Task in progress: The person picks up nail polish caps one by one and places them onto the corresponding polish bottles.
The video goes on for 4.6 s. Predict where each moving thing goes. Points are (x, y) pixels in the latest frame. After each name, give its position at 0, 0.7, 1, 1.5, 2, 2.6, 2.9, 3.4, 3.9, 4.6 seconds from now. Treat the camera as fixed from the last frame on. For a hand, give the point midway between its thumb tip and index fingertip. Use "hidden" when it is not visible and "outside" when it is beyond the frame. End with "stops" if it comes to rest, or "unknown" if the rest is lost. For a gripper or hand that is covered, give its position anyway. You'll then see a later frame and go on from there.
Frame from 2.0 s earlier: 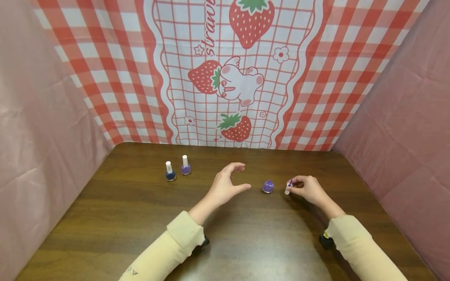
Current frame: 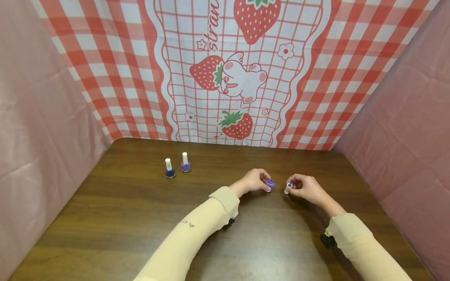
round purple nail polish bottle: (269, 185) (269, 185) (268, 181) (265, 176) (260, 171) (250, 161) (245, 159) (235, 160) (230, 168) (227, 179)
white nail polish cap with brush: (288, 188) (288, 188) (289, 185) (292, 177) (294, 167) (294, 159) (292, 157) (283, 158) (271, 160) (260, 171)
left hand: (274, 184) (274, 186) (273, 183) (269, 178) (264, 173) (255, 163) (251, 161) (240, 161) (235, 169) (234, 179)
right hand: (290, 186) (290, 188) (291, 185) (293, 178) (295, 169) (295, 162) (293, 159) (286, 159) (275, 162) (262, 171)

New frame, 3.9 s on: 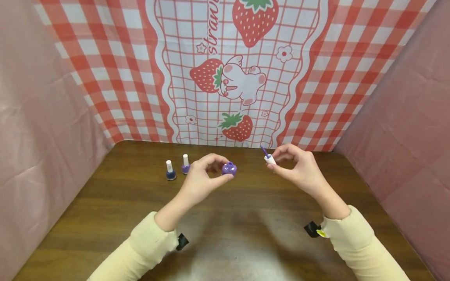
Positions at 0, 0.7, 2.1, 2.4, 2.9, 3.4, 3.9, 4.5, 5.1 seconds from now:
round purple nail polish bottle: (229, 169) (227, 180) (228, 180) (229, 181) (232, 184) (235, 186) (237, 188) (242, 189) (246, 190)
white nail polish cap with brush: (271, 161) (260, 172) (261, 181) (260, 181) (259, 181) (258, 180) (257, 180) (255, 177) (252, 174)
left hand: (235, 169) (234, 180) (236, 179) (237, 180) (240, 183) (242, 184) (245, 186) (249, 188) (251, 187)
right hand: (275, 163) (262, 172) (260, 182) (259, 182) (258, 182) (256, 183) (256, 182) (254, 181) (251, 179)

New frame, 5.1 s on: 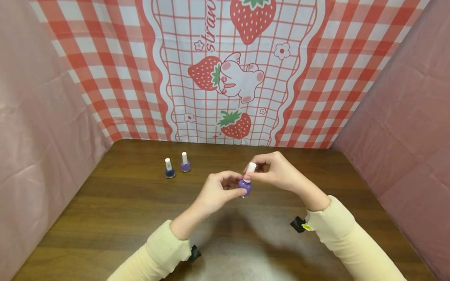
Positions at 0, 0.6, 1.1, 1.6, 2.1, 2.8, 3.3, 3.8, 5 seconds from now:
right hand: (250, 176) (254, 170) (251, 169) (249, 156) (247, 161) (249, 167) (251, 167) (248, 163) (249, 164)

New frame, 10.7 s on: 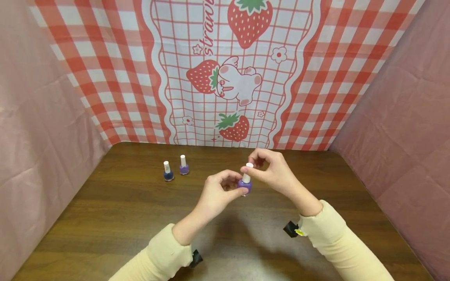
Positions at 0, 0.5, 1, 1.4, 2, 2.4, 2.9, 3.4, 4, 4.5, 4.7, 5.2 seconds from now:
right hand: (251, 168) (246, 166) (247, 169) (247, 168) (246, 169) (247, 169) (242, 164) (244, 166) (245, 167) (244, 166) stops

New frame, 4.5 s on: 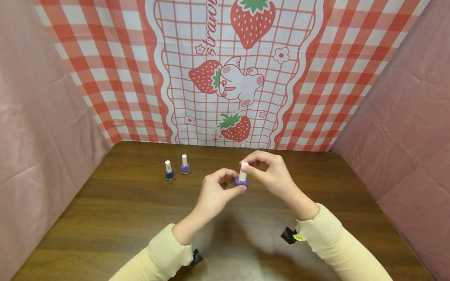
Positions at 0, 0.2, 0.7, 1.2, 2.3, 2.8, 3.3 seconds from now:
round purple nail polish bottle: (242, 183) (241, 183) (240, 182) (231, 179) (198, 171) (194, 172) hidden
white nail polish cap with brush: (243, 171) (243, 170) (242, 170) (232, 166) (197, 162) (193, 163) hidden
left hand: (247, 182) (246, 181) (246, 180) (235, 176) (203, 169) (199, 170) unknown
right hand: (246, 166) (246, 165) (245, 164) (254, 159) (267, 169) (268, 173) unknown

